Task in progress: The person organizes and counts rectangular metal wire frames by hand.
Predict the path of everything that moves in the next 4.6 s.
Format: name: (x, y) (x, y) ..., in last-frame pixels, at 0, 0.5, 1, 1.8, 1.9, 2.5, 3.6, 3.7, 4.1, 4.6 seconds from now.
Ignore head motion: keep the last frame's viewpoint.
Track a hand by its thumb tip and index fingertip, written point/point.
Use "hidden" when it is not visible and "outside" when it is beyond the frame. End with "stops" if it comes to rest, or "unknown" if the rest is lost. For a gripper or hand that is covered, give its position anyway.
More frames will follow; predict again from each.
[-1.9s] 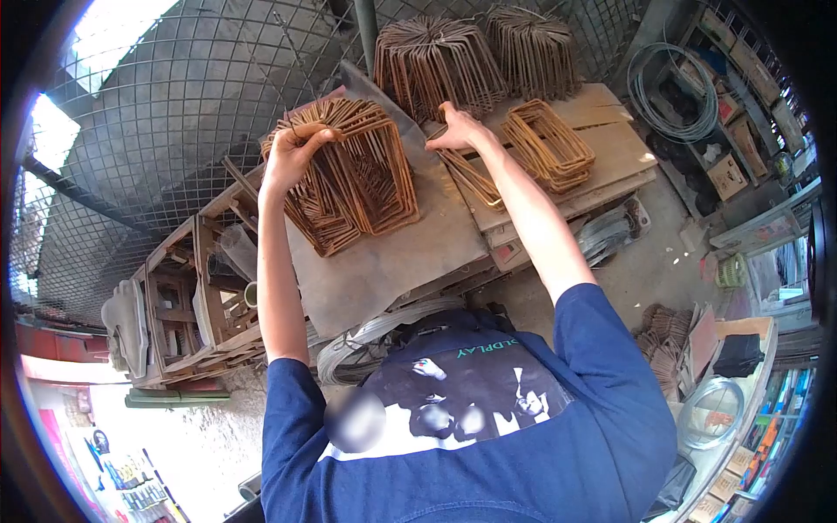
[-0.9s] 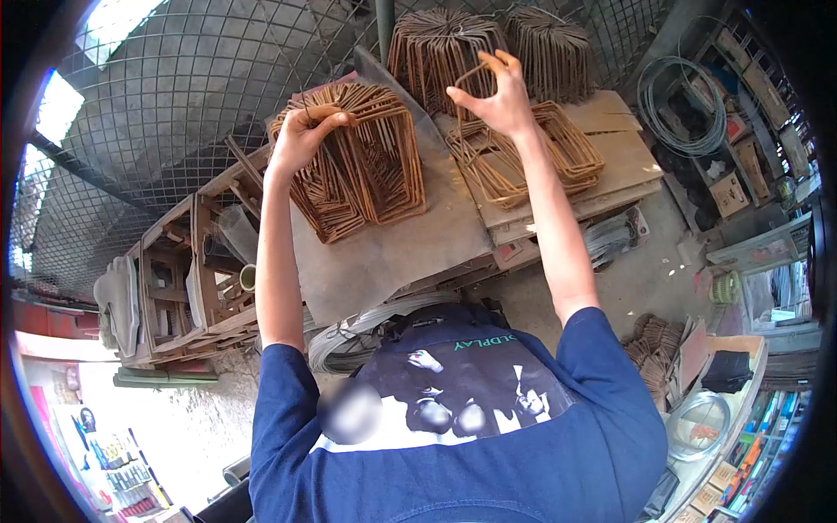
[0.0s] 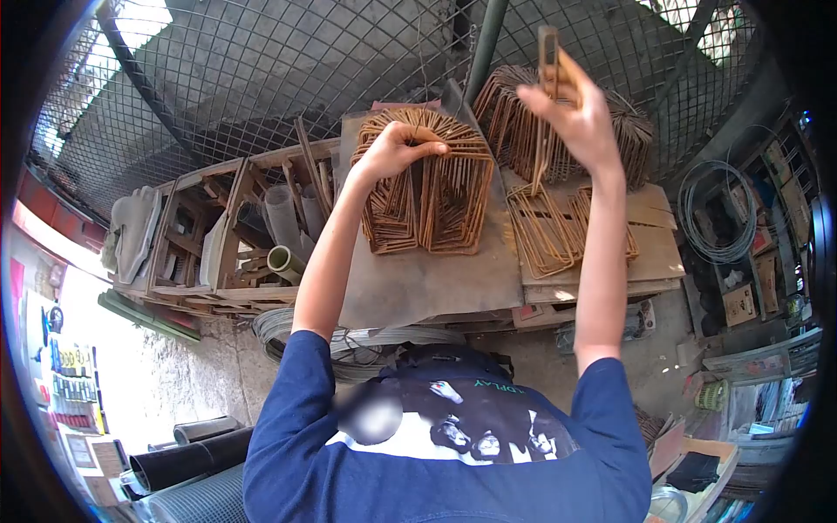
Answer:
rusty rectangular wire frame: (544, 111) (476, 170) (454, 192) hidden hidden hidden hidden hidden hidden hidden
left hand: (444, 150)/(444, 147) (417, 114)/(439, 134) (415, 114)/(441, 136) (407, 82)/(409, 118) (403, 83)/(408, 119) (444, 118)/(439, 110) (468, 118)/(456, 124) (464, 114)/(449, 123) (453, 104)/(439, 124) (449, 91)/(435, 115)
right hand: (526, 95)/(556, 58) (443, 171)/(499, 113) (441, 165)/(489, 134) (456, 63)/(442, 99) (452, 58)/(438, 97) (450, 49)/(448, 90) (444, 87)/(474, 71) (436, 139)/(475, 110) (433, 173)/(474, 143) (424, 158)/(472, 136)

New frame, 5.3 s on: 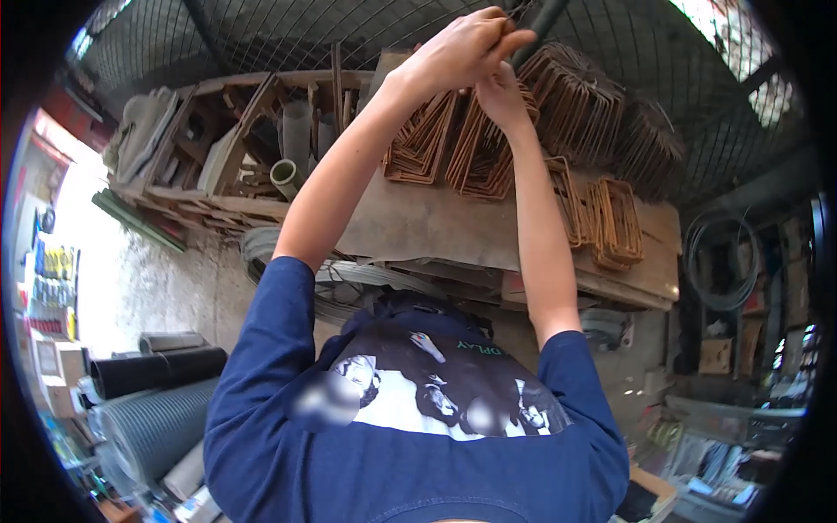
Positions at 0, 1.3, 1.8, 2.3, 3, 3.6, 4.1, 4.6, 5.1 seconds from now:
large bundle of rusty rectangular wire frames: (458, 133) (436, 111) (449, 118) (437, 119) (444, 114) (448, 109) stops
rusty rectangular wire frame: hidden hidden hidden hidden (550, 193) (564, 170) (552, 55) (575, 50) (546, 44)
left hand: (527, 43)/(508, 38) (394, 122)/(371, 106) (472, 86)/(473, 78) (453, 80)/(452, 80) (473, 75)/(478, 78) (468, 72)/(468, 79) (468, 76)/(467, 81) (460, 49)/(463, 81) (456, 43)/(436, 85)
right hand: (456, 69)/(457, 75) (500, 19)/(512, 69) (494, 2)/(493, 49) outside/(461, 49) (526, 219)/(572, 190) (545, 184)/(593, 171) (543, 55)/(578, 50) (567, 43)/(589, 43) (564, 44)/(536, 27)

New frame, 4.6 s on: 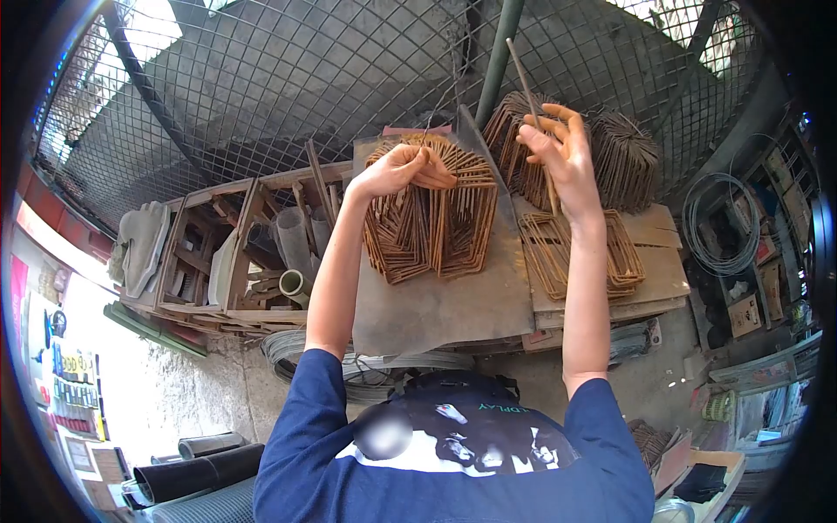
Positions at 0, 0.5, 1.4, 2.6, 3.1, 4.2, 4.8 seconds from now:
large bundle of rusty rectangular wire frames: (429, 207) (429, 207) (432, 212) (435, 226) (439, 219) (445, 216) (442, 206)
rusty rectangular wire frame: (534, 127) (506, 128) (547, 101) (470, 225) hidden hidden hidden
left hand: (427, 149)/(438, 177) (422, 144)/(414, 189) (424, 127)/(448, 160) (409, 125)/(410, 167) (424, 123)/(443, 149) (456, 152)/(454, 165) (457, 164)/(454, 175)
right hand: (526, 130)/(545, 108) (522, 126)/(492, 108) (532, 112)/(569, 75) (459, 157)/(454, 160) (449, 124)/(444, 127) (440, 203)/(472, 160) (433, 223)/(502, 185)

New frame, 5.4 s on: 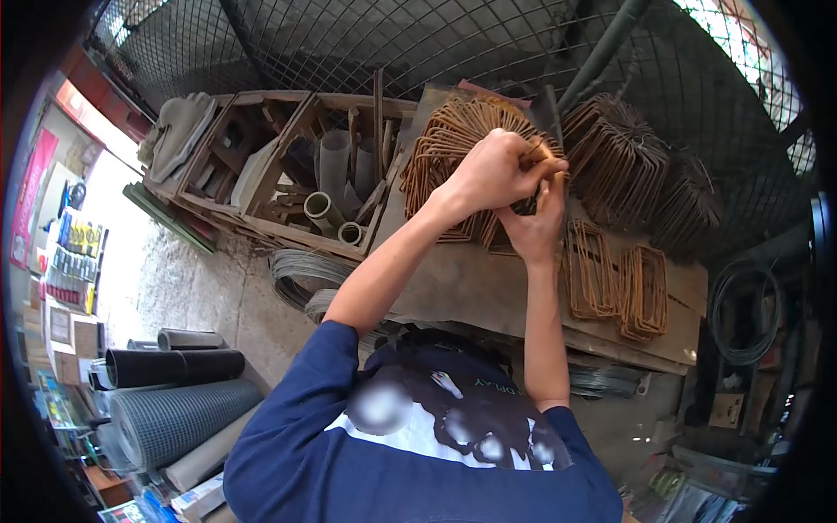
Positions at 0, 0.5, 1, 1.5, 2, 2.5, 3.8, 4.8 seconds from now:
large bundle of rusty rectangular wire frames: (471, 167) (450, 186) (466, 190) (475, 192) stops
left hand: (548, 166)/(553, 160) (550, 142)/(512, 86) (425, 172)/(414, 136) (425, 189)/(415, 155) (446, 186)/(418, 147) (438, 191)/(403, 152) (436, 211)/(409, 172) (437, 210)/(419, 151)
right hand: (490, 192)/(552, 154) (489, 144)/(485, 136) (536, 109)/(530, 161) (562, 119)/(551, 172) (553, 117)/(544, 172) (544, 124)/(535, 179) (553, 130)/(540, 184) (552, 132)/(539, 186)

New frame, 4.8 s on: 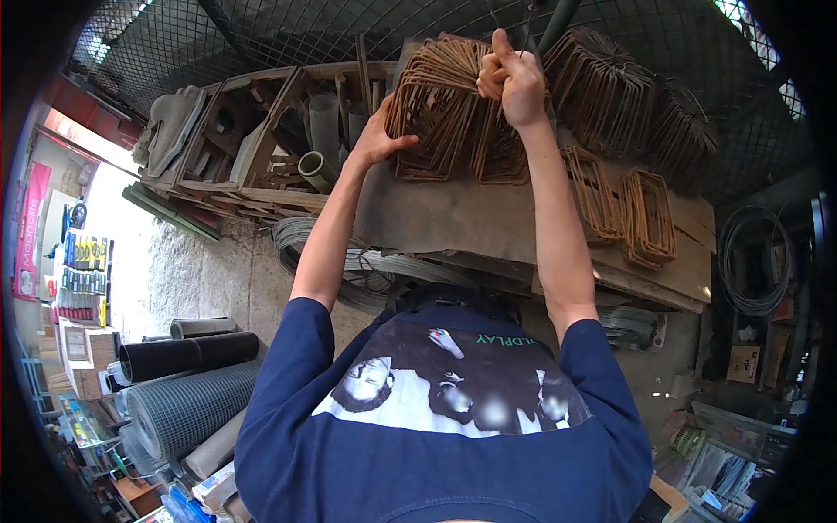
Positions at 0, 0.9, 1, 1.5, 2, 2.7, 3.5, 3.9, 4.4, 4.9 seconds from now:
large bundle of rusty rectangular wire frames: (458, 111) (456, 108) (457, 104) (466, 106) (470, 115) (473, 114) (471, 114) (469, 109) (473, 112) (478, 116)
left hand: (421, 138)/(399, 89) (428, 137)/(400, 106) (432, 133)/(404, 105) (443, 146)/(406, 105) (454, 152)/(397, 97) (437, 135)/(391, 86) (489, 89)/(488, 61) (484, 105)/(470, 54) (479, 116)/(487, 59) (502, 84)/(506, 78)
right hand: (508, 32)/(509, 87) outside/(484, 33) outside/(488, 28) (506, 8)/(522, 59) (516, 20)/(515, 75) (509, 28)/(519, 79) (510, 11)/(498, 59) (505, 13)/(503, 62) (525, 25)/(507, 71) (510, 27)/(502, 57)

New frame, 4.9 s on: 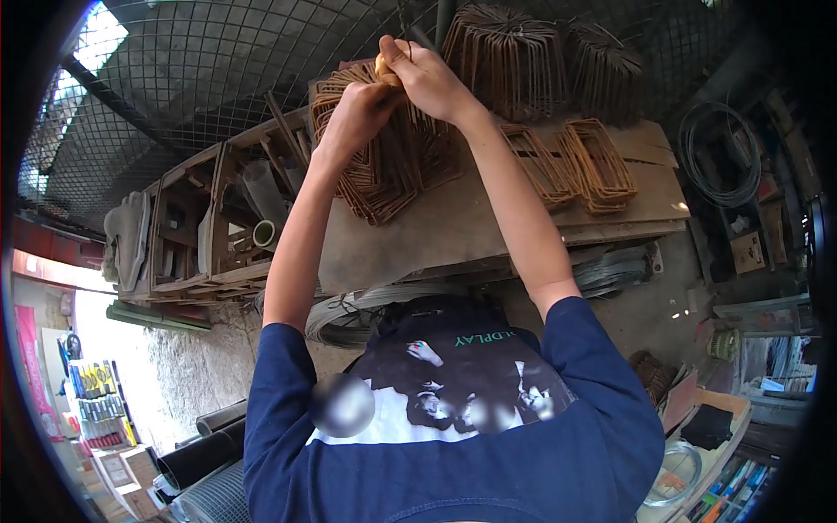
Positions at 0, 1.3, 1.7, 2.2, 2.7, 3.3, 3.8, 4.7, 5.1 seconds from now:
rusty rectangular wire frame: hidden (553, 123) (565, 121) (574, 124) (590, 80) (533, 154) (531, 160) (565, 74) outside
right hand: (380, 45)/(388, 75) (537, 149)/(574, 116) (541, 142)/(589, 107) (553, 143)/(592, 109) (578, 84)/(604, 75) (523, 170)/(554, 121) (529, 186)/(561, 136) (616, 81)/(608, 71) (609, 23)/(581, 3)

